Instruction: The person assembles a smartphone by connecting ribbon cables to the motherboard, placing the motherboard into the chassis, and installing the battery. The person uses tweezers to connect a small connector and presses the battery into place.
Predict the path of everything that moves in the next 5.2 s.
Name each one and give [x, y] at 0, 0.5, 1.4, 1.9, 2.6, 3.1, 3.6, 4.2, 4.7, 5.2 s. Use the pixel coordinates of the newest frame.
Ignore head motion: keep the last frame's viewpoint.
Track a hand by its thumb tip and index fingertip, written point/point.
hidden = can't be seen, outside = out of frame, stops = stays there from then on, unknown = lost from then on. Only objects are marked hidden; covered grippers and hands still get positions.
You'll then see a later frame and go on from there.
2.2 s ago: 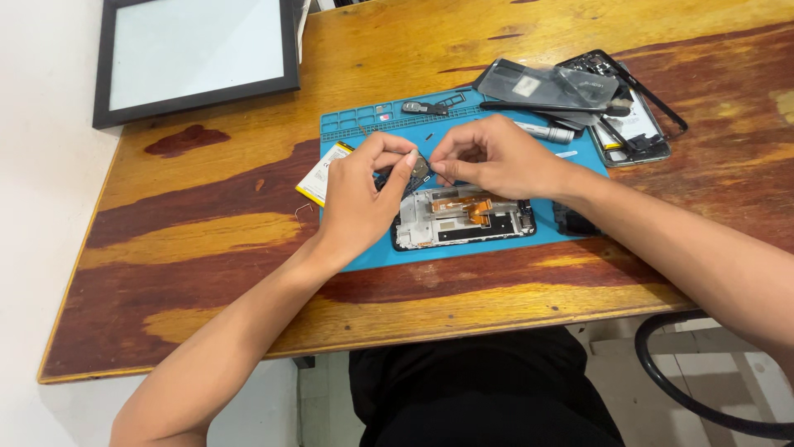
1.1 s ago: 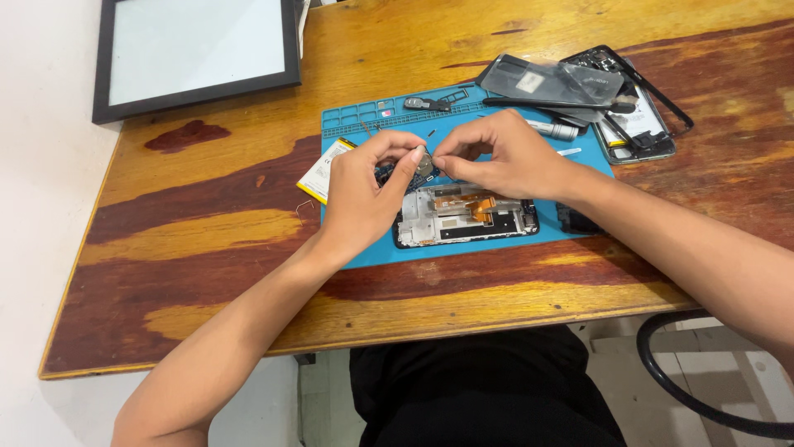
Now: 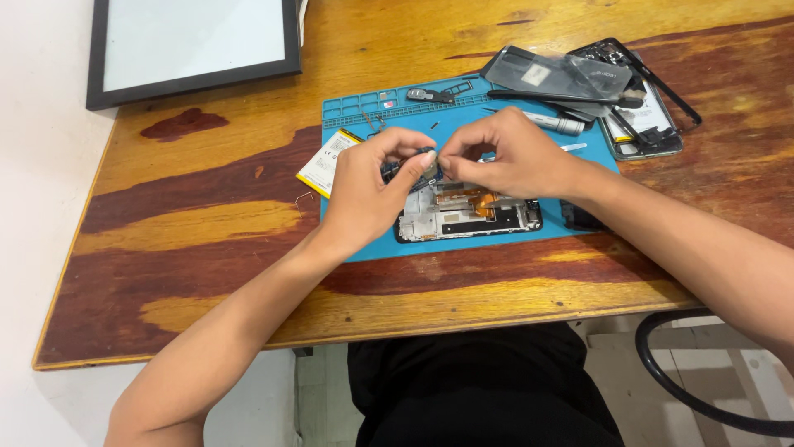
right hand: [445, 167]/[438, 169] [444, 174]/[435, 170] [447, 178]/[438, 173] [450, 179]/[442, 175] [450, 177]/[447, 180] [448, 174]/[444, 177] [451, 178]/[447, 183] [446, 164]/[439, 167] stops

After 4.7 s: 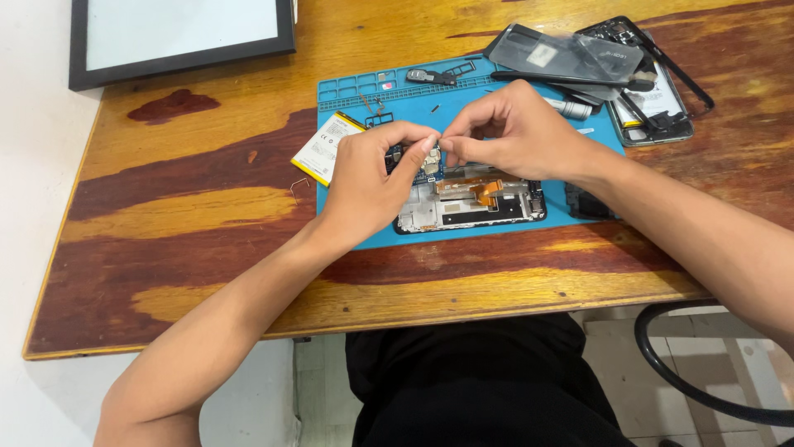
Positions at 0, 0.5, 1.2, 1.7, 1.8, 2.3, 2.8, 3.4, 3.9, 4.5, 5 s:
blue phone motherboard: [419, 163] [416, 164] [405, 178] [405, 180] [409, 180] [415, 200] [416, 201] [415, 201] [416, 199] [409, 205] [408, 205]
left hand: [429, 142]/[433, 138] [424, 146]/[428, 142] [397, 150]/[409, 140] [395, 152]/[407, 141] [396, 152]/[408, 143] [410, 243]/[408, 171] [406, 248]/[403, 173] [399, 238]/[400, 177] [397, 231]/[397, 180] [406, 217]/[393, 176] [404, 218]/[392, 175]
right hand: [449, 148]/[441, 152] [444, 146]/[438, 152] [464, 209]/[464, 199] [463, 202]/[461, 198] [465, 202]/[463, 197] [466, 204]/[461, 197] [466, 204]/[464, 200] [465, 206]/[460, 199] [467, 206]/[462, 199] [444, 248]/[417, 225] [442, 249]/[423, 218]

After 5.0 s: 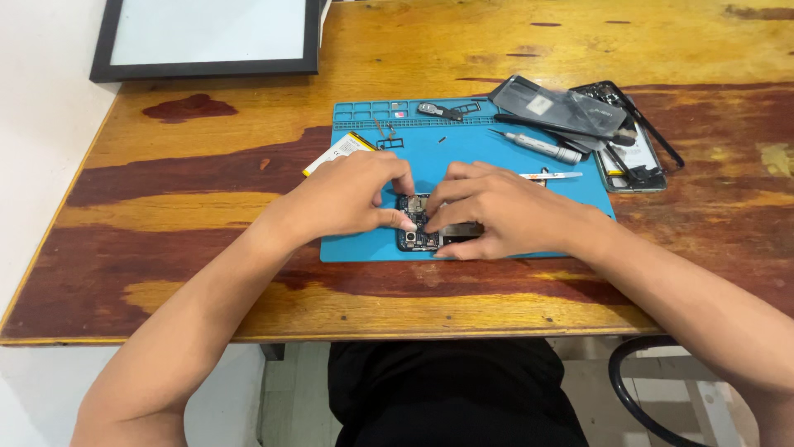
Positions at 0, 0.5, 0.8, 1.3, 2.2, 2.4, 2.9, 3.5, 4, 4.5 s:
blue phone motherboard: [417, 222] [418, 223] [418, 227] [419, 225] [430, 214] [432, 212] [421, 218] [419, 223] stops
orange ribbon cable: hidden hidden [482, 225] [482, 225] [486, 210] [482, 215] [455, 231] [456, 229] [449, 229] [447, 228]
left hand: [411, 234]/[403, 195] [414, 234]/[412, 203] [409, 236]/[409, 206] [423, 268]/[425, 234] [458, 221]/[451, 213] [455, 218]/[449, 207] [439, 232]/[443, 214] [439, 240]/[440, 229] [428, 259]/[436, 232] [427, 260]/[434, 234]
right hand: [446, 264]/[430, 235] [449, 267]/[438, 237] [454, 262]/[440, 223] [469, 262]/[455, 232] [493, 218]/[489, 209] [482, 229]/[476, 216] [462, 240]/[452, 234] [489, 229]/[462, 235] [482, 236]/[445, 238] [473, 244]/[443, 239]

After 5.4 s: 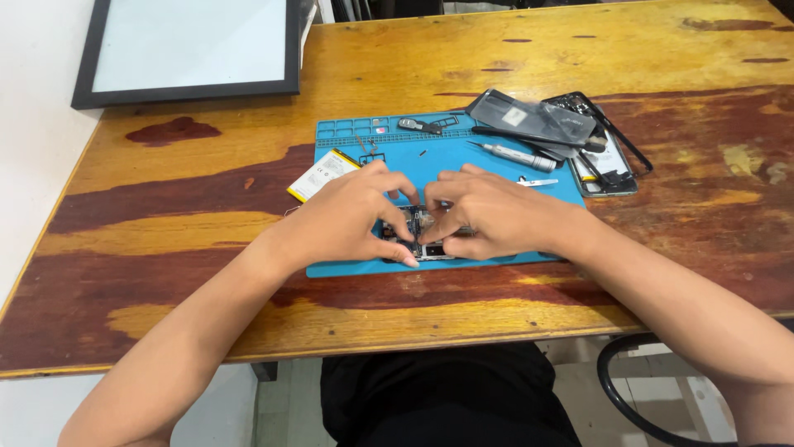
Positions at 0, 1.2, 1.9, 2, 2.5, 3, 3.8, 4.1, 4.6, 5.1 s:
left hand: [410, 275]/[405, 245] [413, 269]/[412, 218] [414, 273]/[408, 224] [413, 272]/[407, 231] [413, 270]/[412, 242] [409, 274]/[406, 240] [409, 272]/[407, 231] [409, 268]/[409, 210] [409, 272]/[413, 218] [408, 244]/[411, 215]
right hand: [448, 253]/[422, 249] [449, 247]/[428, 241] [446, 255]/[430, 246] [443, 256]/[428, 247] [449, 245]/[427, 244] [444, 253]/[425, 248] [442, 253]/[423, 242] [435, 251]/[432, 235] [445, 258]/[434, 244] [444, 254]/[424, 242]

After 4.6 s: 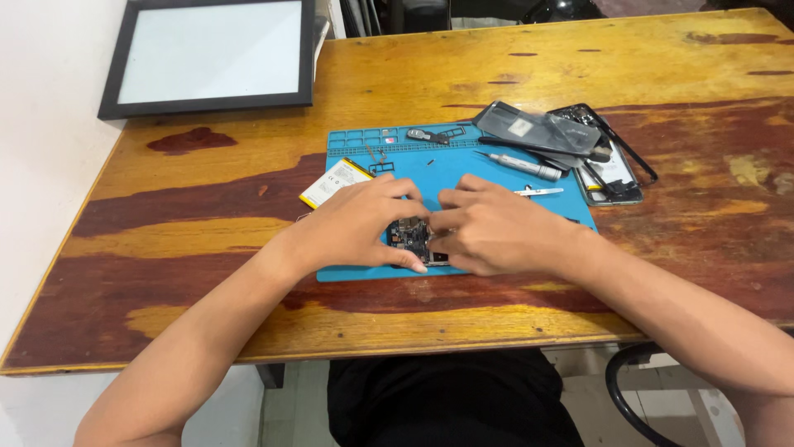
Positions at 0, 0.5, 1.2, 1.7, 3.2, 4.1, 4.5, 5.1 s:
left hand: [418, 277]/[423, 224] [417, 249]/[421, 221] [417, 243]/[423, 211] [416, 241]/[423, 210] [417, 243]/[423, 214] [414, 241]/[421, 214] [413, 245]/[422, 206] [414, 247]/[424, 227]
right hand: [454, 263]/[443, 250] [454, 260]/[434, 247] [453, 260]/[430, 250] [440, 260]/[436, 246] [447, 254]/[434, 245] [461, 240]/[433, 235] [456, 237]/[427, 230] [458, 233]/[438, 225]

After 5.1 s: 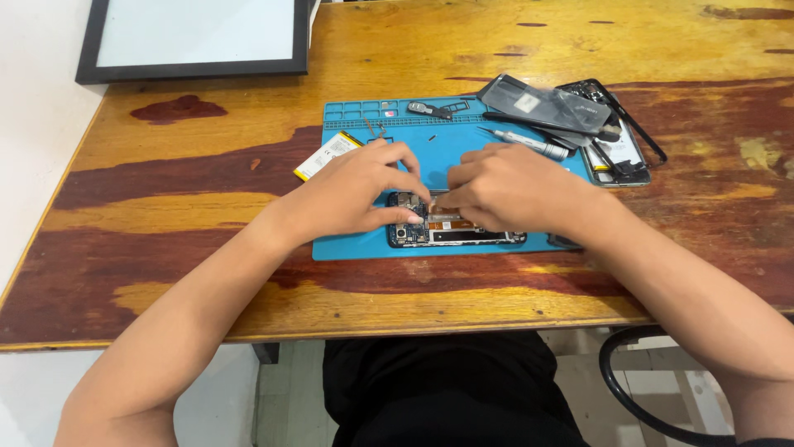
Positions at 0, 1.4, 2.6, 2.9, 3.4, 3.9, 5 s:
left hand: [415, 228]/[426, 207] [413, 234]/[418, 217] [401, 215]/[417, 209] [401, 212]/[418, 203] [402, 213]/[424, 209] [411, 220]/[413, 208] [412, 223]/[425, 210]
right hand: [460, 214]/[441, 205] [464, 226]/[433, 219] [471, 228]/[451, 225] [471, 228]/[452, 224] [470, 227]/[435, 215] [453, 229]/[432, 217] [463, 228]/[440, 219]

